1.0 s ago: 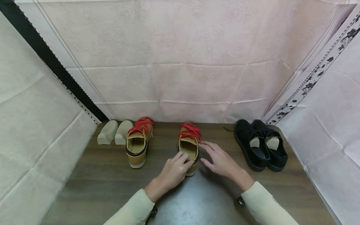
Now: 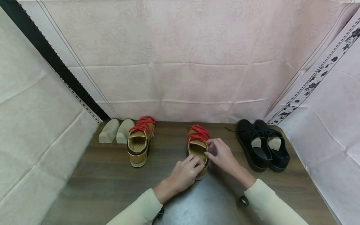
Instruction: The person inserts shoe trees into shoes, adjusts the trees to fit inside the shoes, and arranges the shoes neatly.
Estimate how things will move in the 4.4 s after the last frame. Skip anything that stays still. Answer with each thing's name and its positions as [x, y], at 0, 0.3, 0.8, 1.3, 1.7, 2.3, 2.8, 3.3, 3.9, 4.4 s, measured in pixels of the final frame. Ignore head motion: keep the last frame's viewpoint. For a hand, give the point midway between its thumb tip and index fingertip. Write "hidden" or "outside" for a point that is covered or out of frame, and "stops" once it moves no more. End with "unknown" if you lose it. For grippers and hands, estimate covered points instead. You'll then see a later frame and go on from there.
tan shoe with red laces: [198, 150] [200, 151] [204, 153] [205, 156] stops
left hand: [200, 166] [202, 168] [207, 170] [208, 173] [208, 173] [196, 162] [177, 150] [155, 141] [135, 135] [123, 131]
right hand: [205, 148] [207, 149] [211, 151] stops

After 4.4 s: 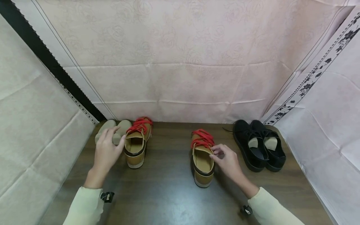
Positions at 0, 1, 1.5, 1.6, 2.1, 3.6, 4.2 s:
left hand: [120, 132] [117, 131] [118, 133] [118, 133] [119, 134] [117, 133] [113, 130]

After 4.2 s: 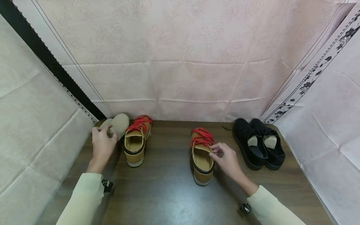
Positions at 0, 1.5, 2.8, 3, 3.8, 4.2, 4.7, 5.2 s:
beige foam shoe tree: [119, 126] [142, 129] [175, 151] [180, 156] [191, 162] [195, 161] [199, 161] [203, 161]
left hand: [112, 129] [131, 129] [166, 147] [171, 151] [185, 158] [191, 157] [197, 155] [201, 155]

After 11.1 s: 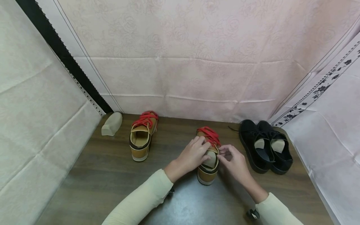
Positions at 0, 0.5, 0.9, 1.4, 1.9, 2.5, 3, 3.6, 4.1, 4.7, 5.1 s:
tan shoe with red laces: [208, 156] [207, 156] [208, 155] [208, 156] [208, 156] [208, 156] [208, 155] [208, 155] [212, 153] [221, 151] [226, 148]
beige foam shoe tree: [210, 159] [210, 159] [210, 158] [209, 157] [209, 156] [208, 155] [208, 155] [208, 155] [212, 153] [222, 152] [226, 148]
left hand: [209, 153] [209, 152] [209, 151] [208, 149] [208, 152] [204, 149] [193, 148] [187, 150] [188, 154] [191, 156] [194, 156]
right hand: [217, 153] [216, 152] [216, 153] [216, 153] [216, 153] [213, 161] [205, 173] [205, 173] [211, 172] [219, 168] [223, 164]

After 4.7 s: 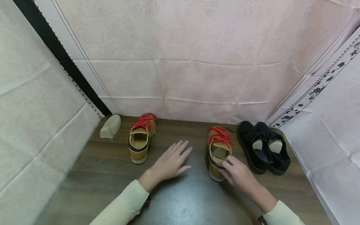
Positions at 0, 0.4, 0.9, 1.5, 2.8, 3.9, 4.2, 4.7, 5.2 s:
tan shoe with red laces: [219, 152] [225, 149] [228, 147] [231, 145] [234, 144] stops
beige foam shoe tree: [220, 153] [225, 149] [228, 147] [231, 145] [235, 144] stops
right hand: [218, 169] [222, 165] [226, 162] [231, 160] [238, 159] [229, 157] [223, 158] [213, 158] [205, 156]

